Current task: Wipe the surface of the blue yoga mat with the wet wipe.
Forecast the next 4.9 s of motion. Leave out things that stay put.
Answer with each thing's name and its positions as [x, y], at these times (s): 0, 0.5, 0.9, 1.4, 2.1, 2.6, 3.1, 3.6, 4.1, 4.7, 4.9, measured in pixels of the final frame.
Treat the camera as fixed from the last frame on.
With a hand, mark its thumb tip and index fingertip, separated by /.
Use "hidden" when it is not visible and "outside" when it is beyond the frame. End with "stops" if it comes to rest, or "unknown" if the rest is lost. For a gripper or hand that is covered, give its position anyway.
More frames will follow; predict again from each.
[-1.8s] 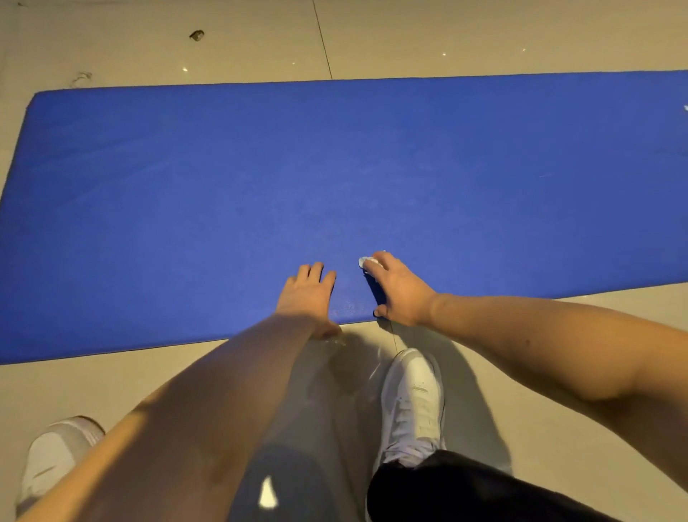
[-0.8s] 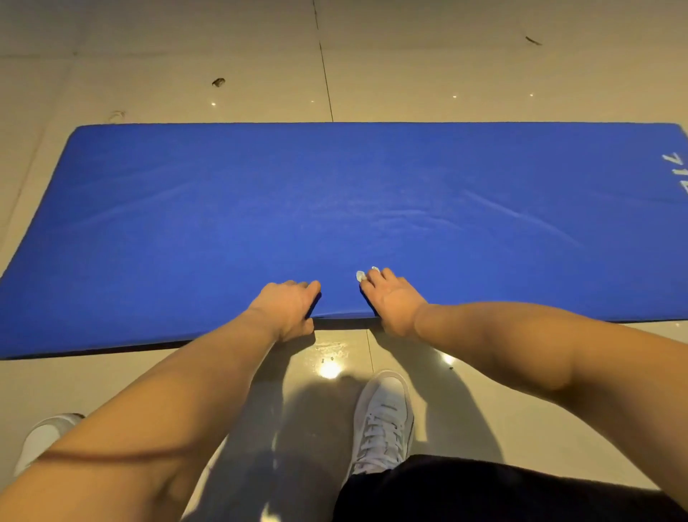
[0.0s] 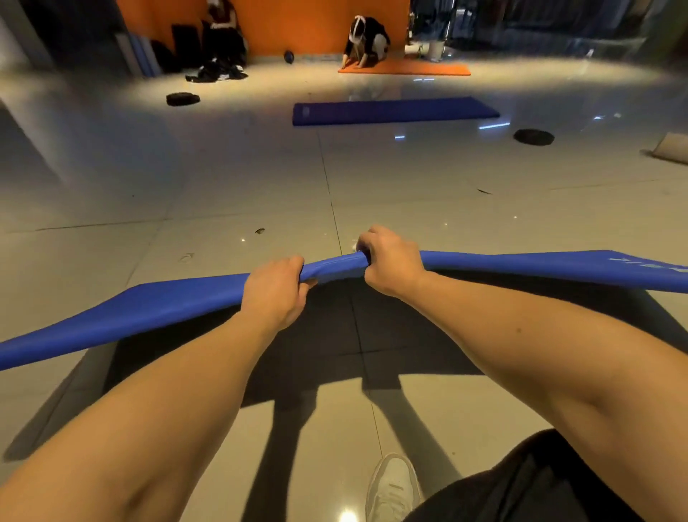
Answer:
blue yoga mat: [342, 267] [304, 241] [315, 236] [329, 239] [313, 248] [318, 284] [332, 293] [339, 310] [345, 334] stops
crumpled white wet wipe: [354, 266] [335, 179] [348, 179] hidden hidden hidden hidden hidden [360, 249] [360, 322] [363, 322]
left hand: [309, 273]/[299, 272] [242, 214]/[228, 218] [290, 220]/[258, 202] [296, 197]/[255, 201] [272, 114]/[217, 132] [272, 168]/[233, 185] [284, 184]/[258, 193] [301, 245]/[289, 234] [328, 313]/[322, 305] [360, 331]/[345, 323] [366, 329]/[359, 323]
right hand: [368, 265]/[357, 252] [338, 207]/[341, 197] [336, 193]/[358, 192] [359, 204]/[393, 205] [333, 118]/[381, 132] [315, 164]/[355, 165] [336, 174]/[370, 182] [346, 214]/[361, 221] [374, 251]/[364, 247] [373, 324]/[367, 321] [373, 327]/[369, 327]

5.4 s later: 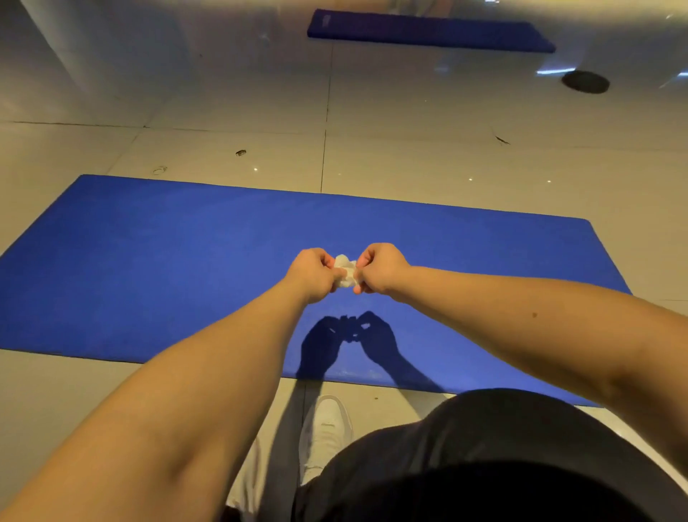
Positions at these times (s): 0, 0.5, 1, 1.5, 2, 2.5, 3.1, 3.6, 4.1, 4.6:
crumpled white wet wipe: [345, 271] [402, 289] [483, 317] [571, 351] [614, 353] [634, 360] [657, 371] [641, 368] [683, 382] [680, 383]
left hand: [337, 275]/[332, 276] [389, 301]/[388, 298] [478, 324]/[476, 321] [538, 354]/[535, 354] [565, 365]/[560, 363] [576, 361]/[572, 360] [603, 376]/[585, 337] [590, 378]/[576, 334] stops
right hand: [368, 273]/[362, 271] [393, 286]/[397, 293] [490, 324]/[486, 316] [571, 343]/[579, 351] [620, 347]/[630, 354] [642, 352]/[647, 360] [677, 379]/[668, 379] [643, 375]/[647, 382] [687, 391]/[685, 388] [683, 390]/[676, 388]

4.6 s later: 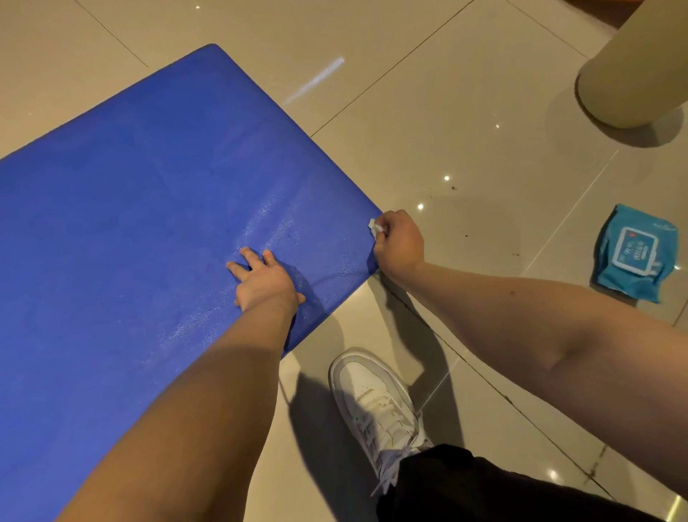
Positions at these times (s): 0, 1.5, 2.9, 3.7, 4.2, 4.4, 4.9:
crumpled white wet wipe: [375, 227] [372, 218] [359, 196] [331, 189] [330, 176] [321, 181] [327, 162]
right hand: [380, 233]/[375, 235] [380, 223]/[377, 226] [367, 198]/[362, 198] [336, 193]/[336, 198] [334, 182]/[334, 184] [321, 190]/[320, 195] [333, 166]/[334, 170]

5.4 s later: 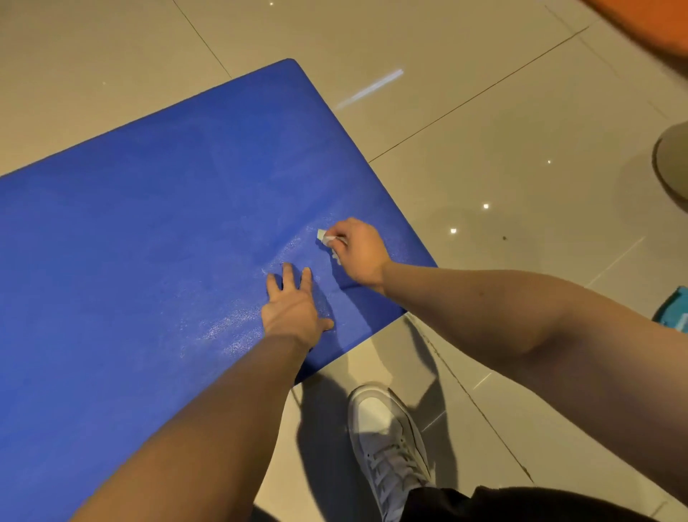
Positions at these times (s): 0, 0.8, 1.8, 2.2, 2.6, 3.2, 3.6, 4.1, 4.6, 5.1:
crumpled white wet wipe: [326, 238] [333, 235] [382, 189] [365, 187] [334, 212] [358, 185] [318, 210] [348, 174] [355, 160] [314, 176]
left hand: [331, 312]/[303, 269] [334, 228]/[321, 236] [302, 262]/[271, 226] [305, 265]/[271, 218] [305, 265]/[271, 215] [305, 265]/[271, 215] [305, 263]/[270, 214] [282, 240]/[241, 195] stops
right hand: [330, 241]/[328, 249] [349, 231]/[344, 231] [395, 192]/[390, 197] [366, 196]/[366, 211] [338, 214]/[332, 206] [354, 189]/[358, 201] [333, 216]/[326, 215] [353, 186]/[347, 182] [365, 173]/[362, 173] [324, 188]/[317, 190]

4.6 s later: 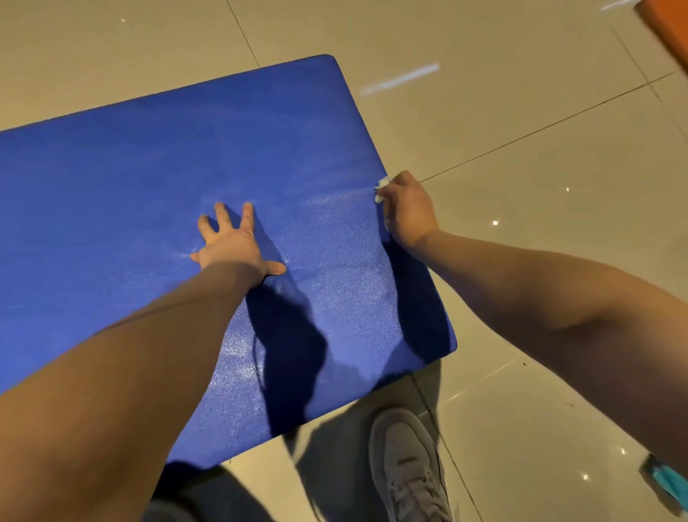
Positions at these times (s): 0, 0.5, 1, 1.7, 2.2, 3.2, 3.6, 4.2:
crumpled white wet wipe: [382, 188] [332, 200] [378, 173] [362, 148] [279, 189] [359, 118] [261, 137] [258, 121]
left hand: [285, 270]/[247, 203] [283, 269]/[246, 201] [274, 239]/[229, 182] [273, 240]/[229, 180] [274, 240]/[228, 179] [260, 211]/[217, 151] stops
right hand: [390, 206]/[386, 204] [341, 215]/[333, 216] [388, 179]/[380, 180] [374, 161]/[366, 160] [297, 203]/[293, 204] [370, 126]/[360, 126] [277, 144]/[276, 150] [272, 126]/[271, 137]

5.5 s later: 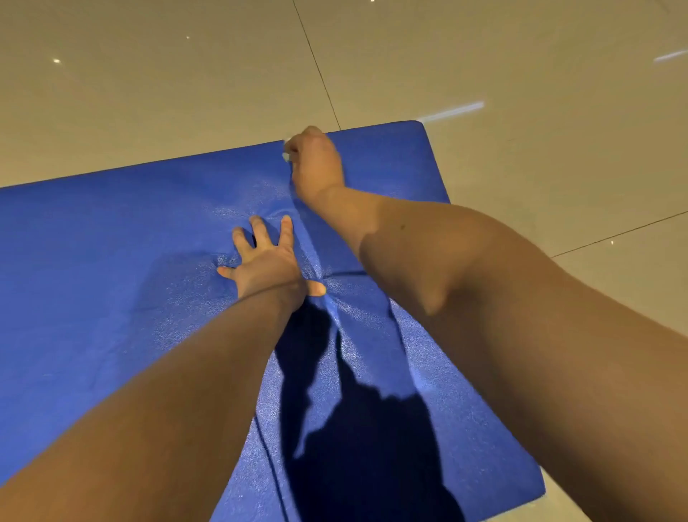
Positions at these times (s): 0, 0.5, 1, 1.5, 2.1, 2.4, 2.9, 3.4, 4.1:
crumpled white wet wipe: [287, 152] [415, 121] [298, 148] [279, 159] [309, 169] [300, 193] [307, 201] [373, 200] [375, 222]
left hand: [323, 287]/[284, 214] [325, 289]/[284, 214] [324, 289]/[283, 215] [324, 291]/[281, 216] [287, 309]/[258, 247] [290, 325]/[254, 254] stops
right hand: [307, 163]/[298, 166] [429, 130]/[421, 121] [314, 153]/[308, 154] [294, 175]/[289, 173] [308, 197]/[297, 197] [315, 204]/[307, 200] [310, 221]/[304, 215] [380, 211]/[372, 210] [384, 236]/[375, 228]

